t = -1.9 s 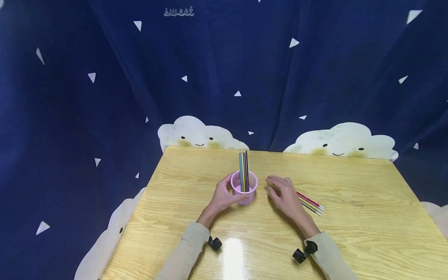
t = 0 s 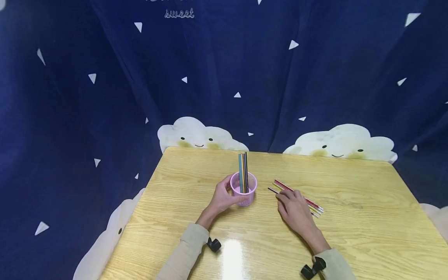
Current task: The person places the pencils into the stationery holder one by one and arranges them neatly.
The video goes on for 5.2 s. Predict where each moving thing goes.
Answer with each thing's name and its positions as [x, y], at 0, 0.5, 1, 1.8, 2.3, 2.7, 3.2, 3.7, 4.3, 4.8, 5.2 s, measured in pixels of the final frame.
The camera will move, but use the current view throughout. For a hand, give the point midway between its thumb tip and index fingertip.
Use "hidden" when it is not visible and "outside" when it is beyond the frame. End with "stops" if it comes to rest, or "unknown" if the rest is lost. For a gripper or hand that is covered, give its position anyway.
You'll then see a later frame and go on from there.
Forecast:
dark blue pencil: [293, 202] [286, 206] [280, 202] [272, 187] [264, 166] [253, 166] [245, 173] stops
right hand: [279, 198] [279, 202] [276, 197] [270, 174] [265, 158] [255, 158] [246, 166] [245, 168] [262, 178] [270, 186] [275, 193]

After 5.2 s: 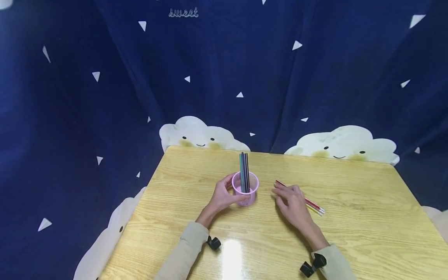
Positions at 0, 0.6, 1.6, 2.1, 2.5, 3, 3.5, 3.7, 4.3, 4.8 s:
yellow pencil: [309, 206] [298, 200] [292, 205] [287, 207] [282, 204] [277, 192] [271, 171] [268, 164] [256, 167] [252, 170]
right hand: [276, 193] [285, 197] [279, 201] [278, 202] [277, 198] [276, 180] [272, 161] [270, 155] [259, 160] [253, 164]

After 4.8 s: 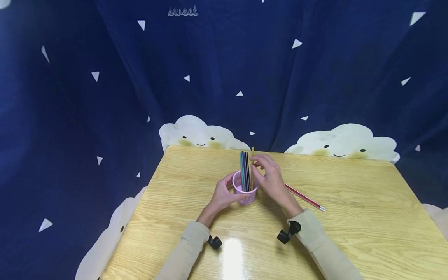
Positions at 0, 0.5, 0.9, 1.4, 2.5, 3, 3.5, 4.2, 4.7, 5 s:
red striped pencil: [300, 196] [300, 196] [300, 196] [300, 196] [300, 196] [300, 196] [299, 201] [297, 206] [292, 200] [287, 199]
right hand: [253, 163] [250, 165] [249, 166] [256, 171] [283, 193] [287, 197] [286, 197] [286, 200] [286, 192] [282, 188]

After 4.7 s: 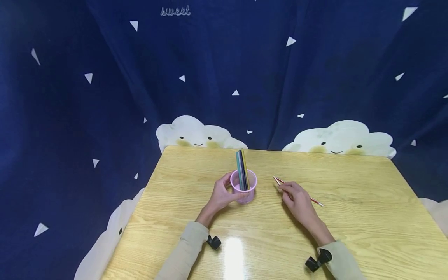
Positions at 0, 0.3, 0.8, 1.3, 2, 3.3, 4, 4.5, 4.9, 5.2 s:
red striped pencil: [289, 198] [285, 197] [276, 185] [263, 166] [244, 168] [241, 171] stops
right hand: [283, 190] [279, 186] [275, 175] [264, 157] [247, 160] [243, 169] [266, 176] [277, 184] [284, 187] [284, 188]

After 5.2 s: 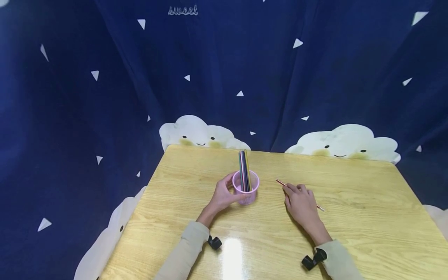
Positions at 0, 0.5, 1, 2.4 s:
red striped pencil: [300, 195] [296, 203] [296, 204] [260, 166]
right hand: [286, 191] [286, 193] [286, 194] [267, 155]

